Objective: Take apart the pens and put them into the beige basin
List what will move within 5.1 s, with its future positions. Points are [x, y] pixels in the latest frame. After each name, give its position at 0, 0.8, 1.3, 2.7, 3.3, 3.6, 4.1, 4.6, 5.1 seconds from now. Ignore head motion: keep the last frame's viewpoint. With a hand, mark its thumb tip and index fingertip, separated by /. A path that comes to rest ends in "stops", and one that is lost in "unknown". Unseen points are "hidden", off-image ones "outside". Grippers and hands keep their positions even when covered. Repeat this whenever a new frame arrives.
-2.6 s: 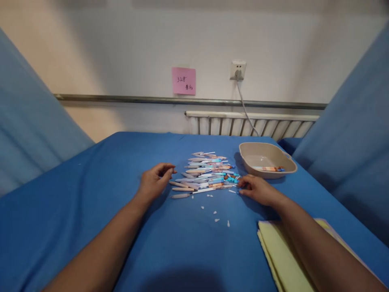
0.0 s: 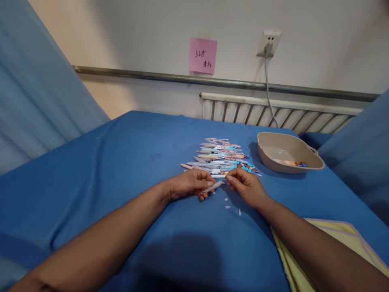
pale grey pen front barrel: [213, 187] [197, 167] [204, 166] [222, 189] [213, 180] [209, 176] [202, 168] [203, 169] [207, 167]
white pen refill: [219, 177] [219, 177] [219, 177] [241, 170] [233, 166] [230, 166] [227, 169] [224, 176] [228, 170]
left hand: [216, 185]/[216, 186] [200, 166]/[200, 166] [206, 172]/[204, 168] [219, 185]/[222, 187] [217, 170]/[215, 171] [216, 170]/[214, 171] [217, 173]/[215, 173] [218, 176]/[216, 176] [210, 168]/[214, 174]
right hand: [228, 178]/[227, 181] [227, 188]/[225, 188] [224, 180]/[222, 179] [245, 160]/[245, 164] [243, 162]/[242, 165] [240, 163]/[240, 166] [235, 168]/[236, 172] [228, 181]/[227, 185] [231, 175]/[229, 178]

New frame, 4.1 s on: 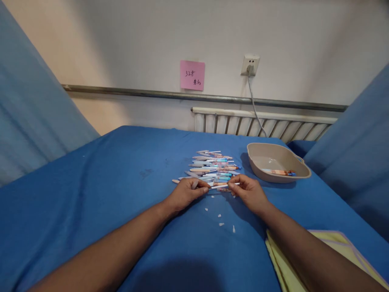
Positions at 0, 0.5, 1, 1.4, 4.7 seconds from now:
pale grey pen front barrel: [195, 185] [196, 186] [200, 184] [202, 186] [211, 181]
white pen refill: [219, 187] [216, 194] [219, 188] [218, 187] [215, 163]
left hand: [210, 190]/[209, 189] [211, 193]/[210, 192] [203, 185]/[207, 191] [202, 184]/[205, 193] [214, 177]/[214, 175]
right hand: [228, 183]/[230, 187] [221, 197]/[221, 201] [225, 191]/[223, 194] [226, 191]/[224, 194] unknown

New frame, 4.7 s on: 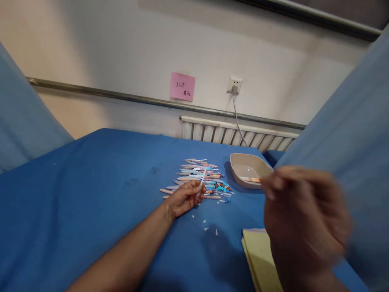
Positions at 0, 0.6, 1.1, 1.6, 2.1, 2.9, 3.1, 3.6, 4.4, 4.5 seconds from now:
white pen refill: [204, 177] [200, 177] [209, 182] [212, 187] [212, 188] [212, 193] [213, 192] hidden hidden hidden
pink pen rear barrel: hidden hidden [223, 180] [230, 183] [233, 183] [224, 190] [223, 190] [217, 193] stops
left hand: [202, 189]/[202, 186] [197, 183]/[199, 183] [203, 187]/[205, 190] [207, 190]/[207, 191] [208, 190]/[207, 192] [211, 195]/[211, 195] [212, 196]/[212, 193] [211, 197]/[212, 195] stops

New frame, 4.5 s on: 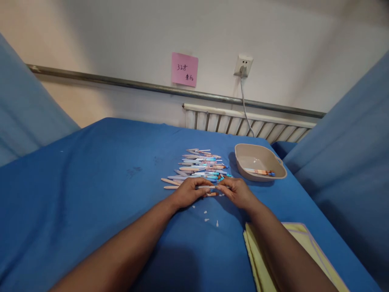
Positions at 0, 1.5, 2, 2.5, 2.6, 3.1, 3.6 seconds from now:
pale grey pen front barrel: [205, 187] [205, 187] [205, 187] [206, 189] [207, 189] [215, 167] [252, 153]
pink pen rear barrel: [218, 187] [220, 188] [220, 187] [216, 189] [220, 189] [225, 160] [263, 154]
left hand: [212, 191]/[214, 188] [213, 190]/[215, 190] [213, 190]/[214, 190] [215, 191]/[216, 191] [215, 192]/[216, 193] [218, 171]/[215, 174] [252, 155]/[248, 155]
right hand: [217, 188]/[218, 190] [217, 191]/[217, 187] [218, 190]/[218, 188] [217, 186]/[215, 188] [221, 178]/[217, 184] [248, 163]/[235, 171] [234, 179]/[226, 181]

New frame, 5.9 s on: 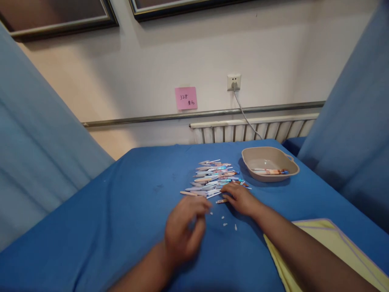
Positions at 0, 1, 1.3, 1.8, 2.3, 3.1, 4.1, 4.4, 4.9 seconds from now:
beige pen front barrel: hidden [202, 181] [198, 185] [200, 189] [201, 190] [209, 204] [194, 199] [195, 201] [196, 204]
white pen refill: [213, 195] [213, 195] [216, 193] [215, 189] [216, 190] [214, 194] [200, 181] [201, 183] [200, 187]
right hand: [225, 196]/[221, 195] [224, 203]/[222, 199] [227, 197]/[223, 197] [227, 194]/[224, 194] [227, 194]/[223, 194] [214, 201]/[209, 193] [231, 191]/[226, 188] [230, 193]/[224, 189] [231, 191]/[230, 190]

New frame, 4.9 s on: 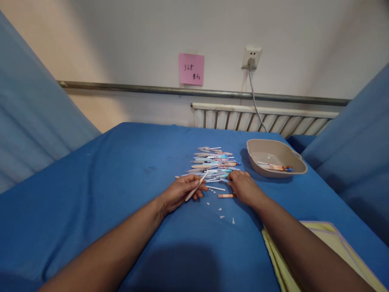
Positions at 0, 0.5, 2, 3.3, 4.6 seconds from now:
beige pen front barrel: [191, 193] [202, 188] [202, 196] [205, 197] [207, 192]
white pen refill: [204, 177] [211, 184] hidden hidden hidden
blue pen rear barrel: hidden [226, 180] [220, 193] hidden [221, 185]
left hand: [202, 181]/[204, 184] [207, 190]/[207, 189] [212, 199]/[213, 192] [212, 200]/[215, 191] [214, 193]/[217, 183]
right hand: [230, 182]/[229, 181] [228, 180]/[225, 180] [217, 197]/[216, 196] [216, 197]/[218, 200] [215, 193]/[213, 193]

